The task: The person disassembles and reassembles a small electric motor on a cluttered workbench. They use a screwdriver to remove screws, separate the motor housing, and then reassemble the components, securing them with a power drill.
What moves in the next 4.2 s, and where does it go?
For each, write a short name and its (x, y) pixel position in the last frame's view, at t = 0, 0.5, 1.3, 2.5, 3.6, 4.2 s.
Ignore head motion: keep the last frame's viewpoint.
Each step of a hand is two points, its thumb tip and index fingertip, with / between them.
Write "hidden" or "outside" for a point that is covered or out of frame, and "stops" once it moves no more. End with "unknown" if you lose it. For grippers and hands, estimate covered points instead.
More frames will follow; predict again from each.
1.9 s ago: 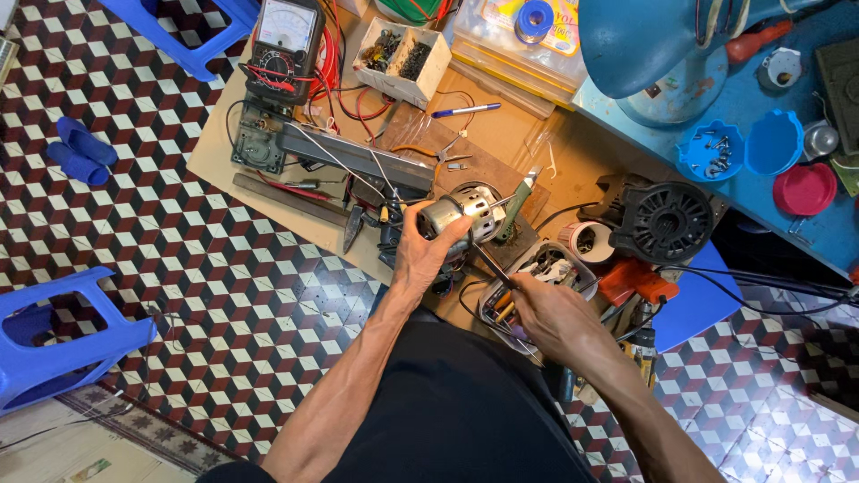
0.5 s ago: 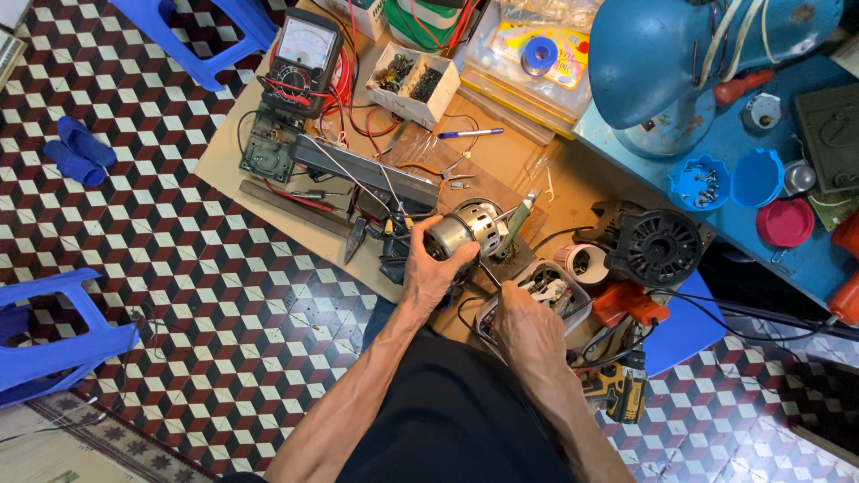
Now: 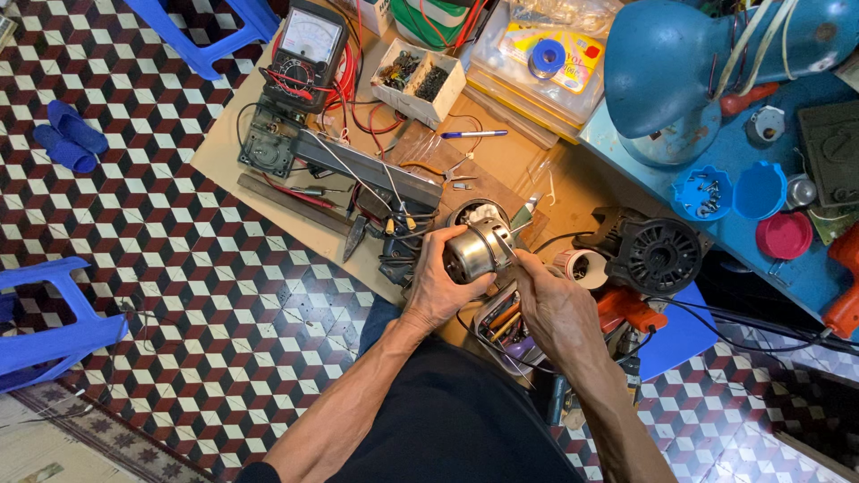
small metal electric motor: (479, 250) (478, 253) (480, 253) (443, 258) (460, 277) (475, 287)
orange-handled knife: (510, 250) (503, 260) (499, 261) (495, 319) (500, 334) (505, 332)
left hand: (491, 280)/(461, 228) (489, 283)/(459, 230) (491, 283)/(461, 229) (430, 267)/(434, 240) (469, 311)/(439, 258) (471, 297)/(466, 278)
right hand: (519, 272)/(518, 260) (515, 280)/(512, 262) (517, 283)/(517, 282) (503, 250)/(476, 254) (507, 264)/(483, 274) (510, 280)/(499, 258)

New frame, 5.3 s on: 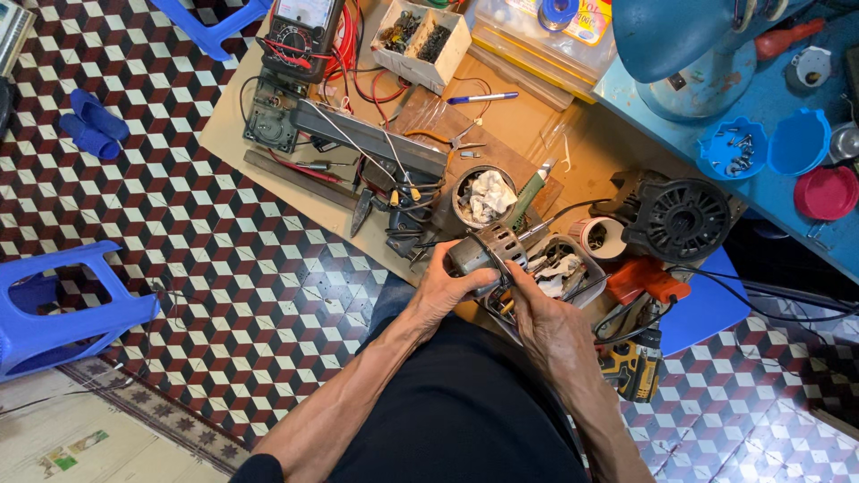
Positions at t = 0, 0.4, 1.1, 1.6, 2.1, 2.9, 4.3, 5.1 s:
small metal electric motor: (485, 256) (487, 257) (487, 258) (481, 261) (481, 260) (468, 215) (505, 237) (502, 230)
orange-handled knife: (506, 274) (506, 279) (505, 275) (503, 283) (504, 281) hidden (540, 287) (540, 287)
yellow and black cordless drill: (629, 366) (629, 366) (629, 366) (629, 366) (629, 366) (629, 366) (635, 396) (635, 389)
left hand: (491, 277)/(467, 246) (497, 281)/(466, 242) (497, 284)/(467, 242) (492, 292)/(458, 239) (496, 291)/(459, 241) (488, 246)/(445, 229) (473, 255)/(514, 203) (477, 257)/(531, 196)
right hand: (512, 294)/(507, 265) (519, 299)/(517, 276) (513, 292)/(507, 298) (510, 300)/(513, 314) (512, 295)/(511, 314) (486, 226)/(500, 220) (583, 410)/(594, 406) (611, 360)/(617, 361)

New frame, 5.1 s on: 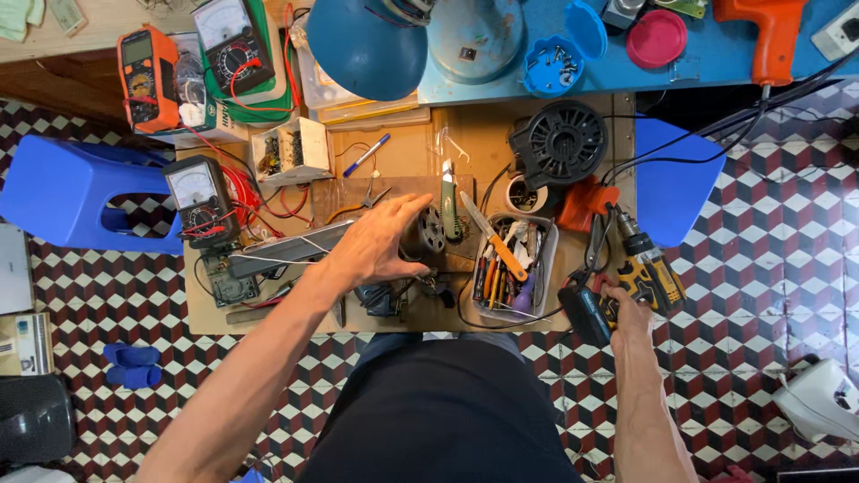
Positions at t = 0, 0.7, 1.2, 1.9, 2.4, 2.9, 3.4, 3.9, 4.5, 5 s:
small metal electric motor: (424, 235) (436, 238) (426, 252) (414, 272) stops
yellow and black cordless drill: (631, 284) outside (487, 435) (452, 401) (450, 394) (452, 383) stops
left hand: (422, 268)/(426, 194) (436, 258)/(434, 218) (444, 236)/(408, 225) (431, 252)/(430, 245) (436, 255)/(429, 250) (432, 256)/(427, 252) (435, 256)/(429, 251) (435, 252)/(429, 247) (425, 259)/(419, 249) (423, 256)/(419, 244)
right hand: (604, 272)/(613, 269) outside (491, 416)/(498, 393) (454, 382)/(449, 367) (454, 374)/(441, 355) (453, 369)/(441, 343) stops

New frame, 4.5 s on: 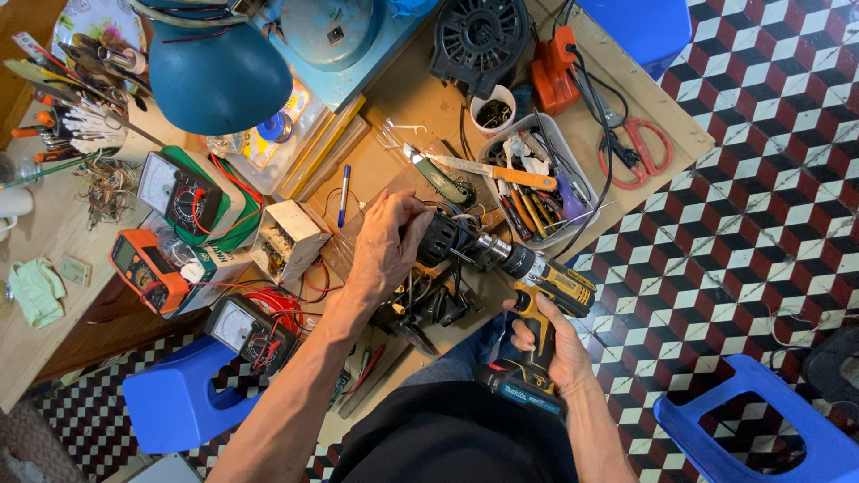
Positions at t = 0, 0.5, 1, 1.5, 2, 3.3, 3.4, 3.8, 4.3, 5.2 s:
small metal electric motor: (435, 237) (434, 239) (436, 237) (425, 209) stops
orange-handled knife: (498, 172) (498, 172) (498, 172) (498, 172) (498, 172) (506, 174) (487, 207) stops
yellow and black cordless drill: (541, 309) (542, 308) (549, 312) (639, 344) (700, 185) (583, 98) stops
small metal screw: hidden hidden hidden hidden (363, 208) (362, 273) (361, 268) (365, 267) (369, 263) (360, 164)
left hand: (428, 217)/(416, 212) (426, 216)/(415, 210) (426, 212)/(416, 204) (392, 192)/(388, 186) (353, 210)/(356, 210) (352, 278)/(362, 273) (351, 274)/(362, 268) (354, 275)/(365, 268) (357, 275)/(370, 265) (348, 184)/(367, 177)
right hand: (539, 295)/(516, 288) (536, 295)/(517, 288) (547, 303)/(529, 292) (657, 330)/(626, 305) (716, 136)/(674, 143) (578, 186)/(607, 175) (590, 176)/(607, 168) (477, 142)/(470, 135) (477, 143)/(472, 143) (375, 164)/(367, 153)

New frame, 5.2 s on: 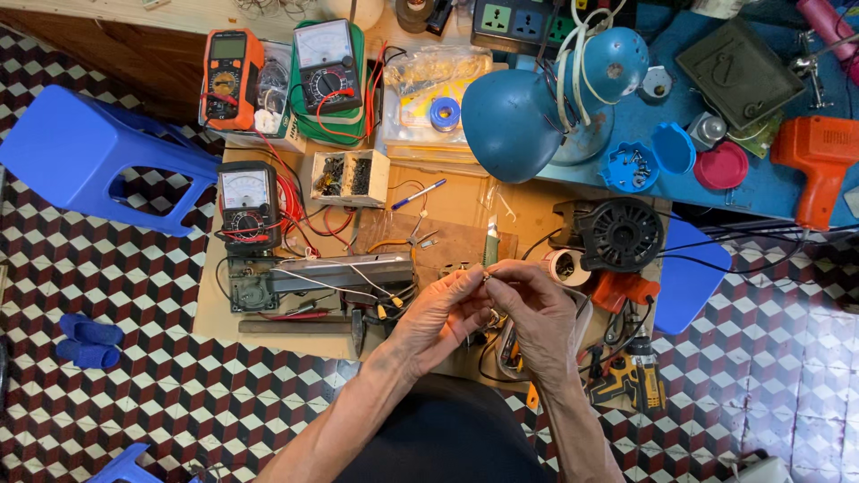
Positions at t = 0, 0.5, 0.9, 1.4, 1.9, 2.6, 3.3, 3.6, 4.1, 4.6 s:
small metal screw: (485, 272) (502, 272) (510, 280) (506, 287) (512, 282) (512, 284) (518, 286) (515, 288) hidden hidden
left hand: (465, 273)/(477, 280) (488, 269)/(502, 282) (496, 278)/(503, 291) (491, 285)/(504, 290) (497, 283)/(511, 289) (494, 283)/(508, 284) (505, 285)/(514, 285) (501, 289)/(511, 288) (503, 289)/(513, 289) (520, 292)/(528, 291)
right hand: (496, 288)/(497, 273) (510, 291)/(511, 276) (514, 299)/(517, 287) (507, 303)/(510, 289) (511, 299)/(516, 286) (511, 299)/(516, 286) (514, 302)/(519, 289) (513, 304)/(516, 293) (513, 312)/(518, 297) (537, 313)/(542, 297)

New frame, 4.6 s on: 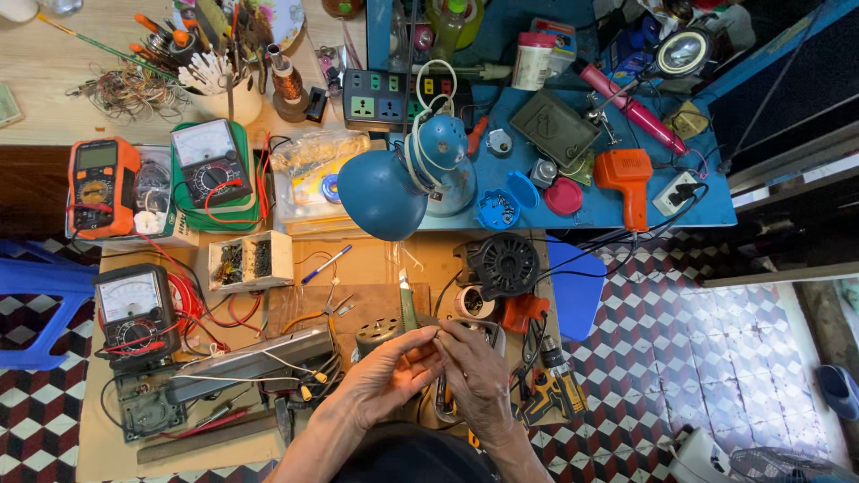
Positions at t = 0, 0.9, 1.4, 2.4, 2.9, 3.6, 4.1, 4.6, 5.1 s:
small metal electric motor: (380, 339) (380, 339) (380, 339) (380, 339) (380, 339) (380, 339) (380, 339) (389, 363) (386, 363)
left hand: (423, 333)/(432, 330) (340, 330)/(337, 316) (355, 320)/(349, 309) (341, 336)/(338, 325) (334, 340)/(331, 329) (337, 360)/(332, 341) (375, 355)/(373, 308) (402, 358)/(385, 318) (398, 359)/(382, 320)
right hand: (441, 348)/(441, 332) (479, 226)/(510, 185) (469, 239)/(487, 208) (476, 225)/(486, 209) (473, 217)/(483, 207) (515, 225)/(532, 201) (437, 393)/(447, 376) (371, 383)/(422, 346) (365, 381)/(422, 348)

